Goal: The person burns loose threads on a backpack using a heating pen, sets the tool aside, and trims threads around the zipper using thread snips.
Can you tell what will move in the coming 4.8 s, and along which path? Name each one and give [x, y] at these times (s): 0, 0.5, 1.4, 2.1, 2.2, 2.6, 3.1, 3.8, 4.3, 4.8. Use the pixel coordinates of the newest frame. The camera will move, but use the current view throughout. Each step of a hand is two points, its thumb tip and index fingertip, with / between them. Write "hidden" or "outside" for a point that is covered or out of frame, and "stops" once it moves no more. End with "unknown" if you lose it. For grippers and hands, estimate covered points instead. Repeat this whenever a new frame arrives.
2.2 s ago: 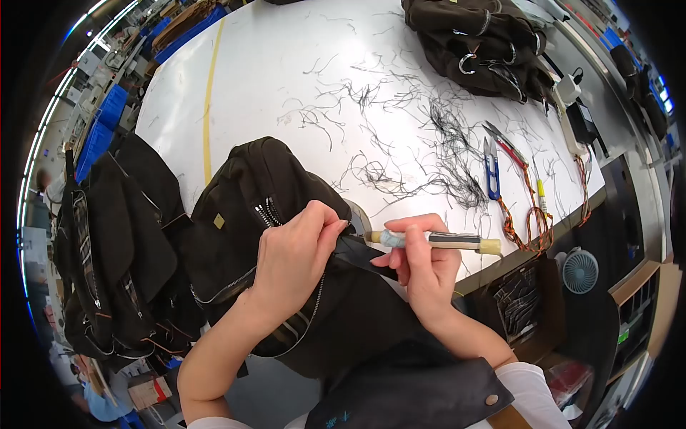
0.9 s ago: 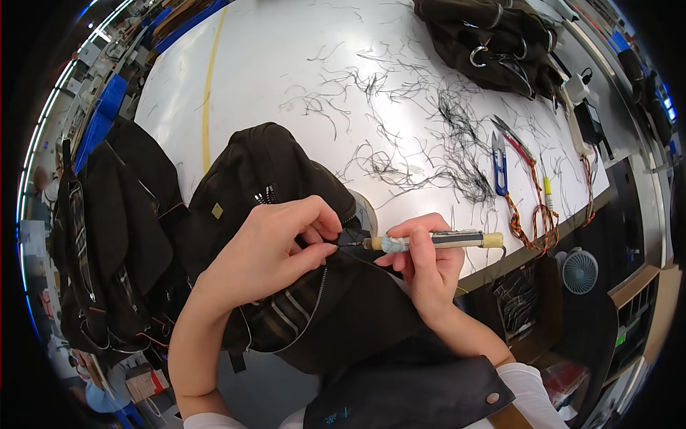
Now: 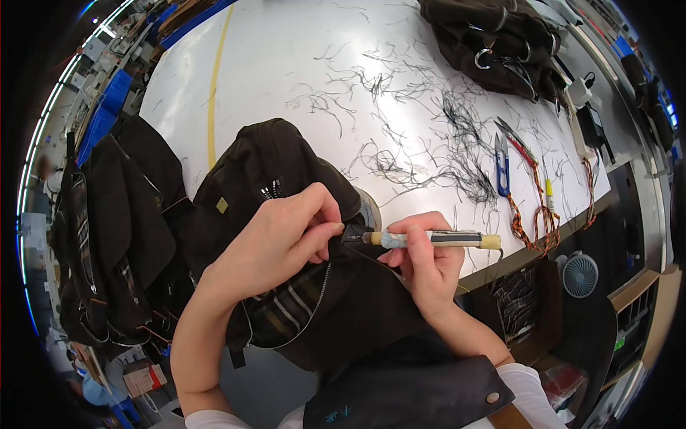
corded heating pen: [432, 239] [557, 249] [622, 374] [607, 396] [609, 389] [607, 363] [633, 283] hidden hidden hidden
dark backpack with plaid lining: [295, 241] [308, 229] [136, 223] [120, 237] stops
round translucent plastic container: [368, 210] [368, 210] [368, 210] [389, 195] [403, 190] [244, 271] [426, 102] [442, 116] [453, 135] [409, 162]
left hand: [331, 229]/[329, 224] [259, 161]/[243, 171] [52, 222]/[41, 219] [404, 222]/[379, 174] [413, 213]/[389, 169] [268, 275]/[228, 264] [449, 127]/[420, 81] [461, 149]/[440, 92] [468, 170]/[458, 113] [535, 142]/[519, 66]
right hand: [410, 227]/[396, 226] [566, 249]/[558, 202] [627, 376]/[643, 334] [614, 395]/[625, 373] [615, 388]/[624, 367] [614, 361]/[618, 341] [640, 282]/[637, 265] unknown

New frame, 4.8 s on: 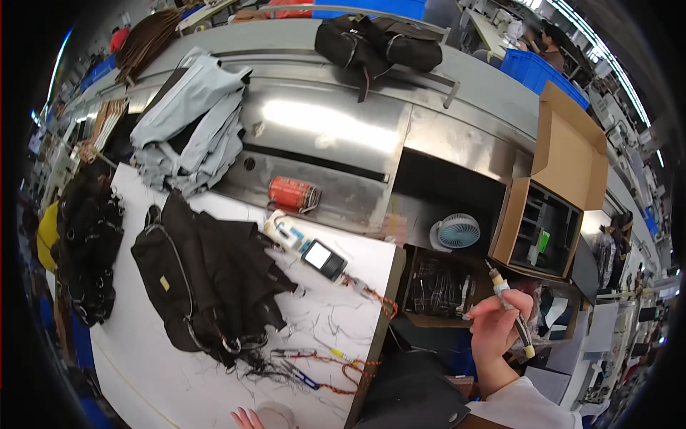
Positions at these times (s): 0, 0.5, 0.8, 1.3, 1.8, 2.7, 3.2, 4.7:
corded heating pen: [512, 311] [553, 245] [559, 217] [551, 223] [459, 308] outside outside outside
dark backpack with zippers and gold tag: [375, 48] [384, 45] [376, 44] [164, 23] [184, 424] outside outside outside
left hand: [290, 425]/[248, 410] [370, 56]/[406, 45] [369, 54]/[391, 43] unknown
right hand: [515, 316]/[505, 292] [557, 241]/[547, 236] [561, 216]/[551, 207] [556, 216]/[547, 205] [459, 306]/[450, 283] outside outside outside

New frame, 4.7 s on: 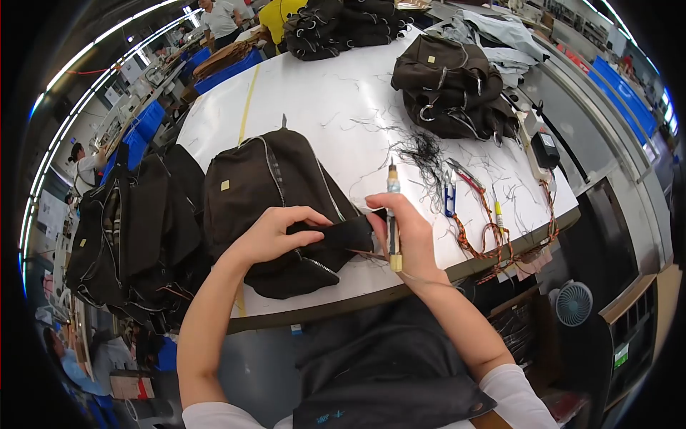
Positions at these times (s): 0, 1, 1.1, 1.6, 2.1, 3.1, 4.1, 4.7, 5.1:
corded heating pen: [393, 218] [412, 212] [412, 211] [407, 217] [404, 221] [410, 218] [403, 222] [389, 211] [394, 203]
left hand: [321, 237]/[328, 223] [348, 220]/[343, 220] [348, 219]/[343, 219] [343, 209]/[333, 213] [344, 209]/[333, 213] [339, 230]/[330, 223] [345, 225]/[336, 224] [317, 210]/[311, 214] [335, 232]/[325, 219]
right hand: [370, 216]/[375, 200] [404, 203]/[394, 206] [404, 202]/[395, 208] [385, 210]/[387, 215] [376, 216]/[381, 219] [394, 209]/[390, 219] [376, 217]/[379, 223] [369, 205]/[369, 210] [389, 189]/[378, 201]

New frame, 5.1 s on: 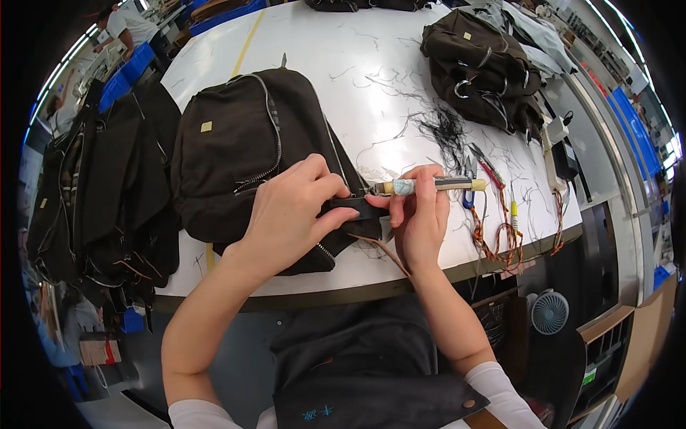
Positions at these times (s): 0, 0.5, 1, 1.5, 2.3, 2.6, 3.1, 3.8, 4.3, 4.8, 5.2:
corded heating pen: [429, 186] [413, 198] [409, 198] [428, 186] [407, 204] [406, 205] [439, 277] [402, 173] [412, 184] [479, 212] [445, 202]
dark backpack with zippers and gold tag: [257, 163] [261, 165] [258, 164] [257, 164] [256, 167] [255, 166] [263, 163] [263, 155] [271, 159] [260, 159] [257, 161]
left hand: [347, 210]/[337, 192] [332, 178]/[320, 192] [331, 177]/[320, 191] [327, 235]/[331, 204] [330, 202]/[326, 202] [327, 195]/[325, 194] [353, 253]/[385, 207] [383, 223]/[380, 186] [384, 218]/[384, 195] [371, 198]/[361, 197] [367, 191]/[354, 198]
right hand: [426, 168]/[408, 180] [378, 188]/[383, 194] [370, 191]/[378, 195] [421, 171]/[406, 183] [370, 198]/[376, 206] [371, 197]/[377, 203] [402, 264]/[422, 249] [391, 174]/[385, 156] [399, 177]/[400, 162] [472, 203]/[453, 180] [416, 190]/[414, 200]

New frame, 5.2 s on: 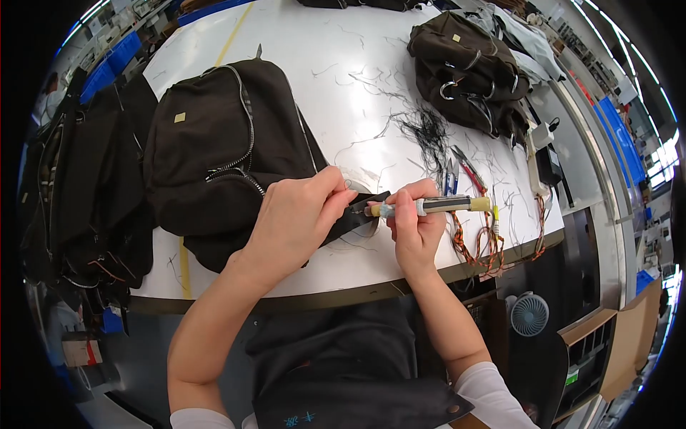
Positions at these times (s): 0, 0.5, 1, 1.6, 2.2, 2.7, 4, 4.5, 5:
corded heating pen: [427, 206] [424, 208] [438, 199] [433, 215] [430, 216] [435, 195] [405, 210] [409, 204] [423, 191]
left hand: [345, 193]/[331, 200] [344, 193]/[331, 199] [343, 231]/[339, 215] [349, 210]/[335, 207] [349, 208]/[334, 207] [326, 243]/[321, 211] [310, 254]/[301, 250] [307, 267]/[303, 254] [330, 244]/[335, 240]
right hand: [396, 193]/[394, 203] [386, 196]/[390, 203] [425, 183]/[412, 199] [402, 204]/[398, 214] [396, 203]/[394, 214] [434, 178]/[414, 195] [370, 199]/[371, 209] [386, 190]/[381, 202] [414, 176]/[400, 193]

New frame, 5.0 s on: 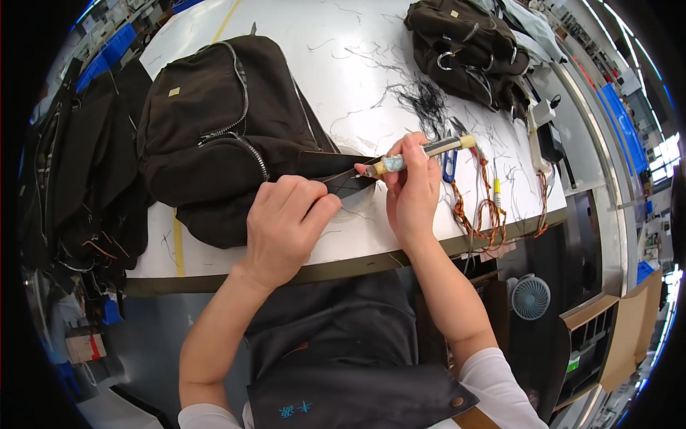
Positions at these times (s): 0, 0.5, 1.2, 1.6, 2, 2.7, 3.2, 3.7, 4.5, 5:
corded heating pen: [420, 153] [409, 178] [405, 180] [405, 178] [417, 168] [529, 181] [427, 177] [395, 149] [406, 197] [434, 182]
dark backpack with zippers and gold tag: [227, 134] [227, 135] [227, 135] [227, 135] [227, 133] [197, 115] [228, 191] [226, 266] [239, 263] [245, 256]
left hand: [324, 210]/[328, 205] [333, 231]/[332, 232] [333, 231]/[330, 234] [331, 234]/[327, 236] [333, 245]/[324, 224] [153, 183]/[129, 146] [303, 320]/[306, 259] [272, 194]/[265, 160] [318, 206]/[324, 164] [338, 183]/[331, 159]
right hand: [411, 137]/[396, 156] [369, 171]/[368, 184] [367, 172]/[367, 185] [364, 172]/[366, 186] [392, 156]/[388, 176] [536, 164]/[513, 167] [403, 158]/[414, 133] [388, 145]/[396, 120] [376, 180]/[380, 166] [401, 156]/[414, 120]

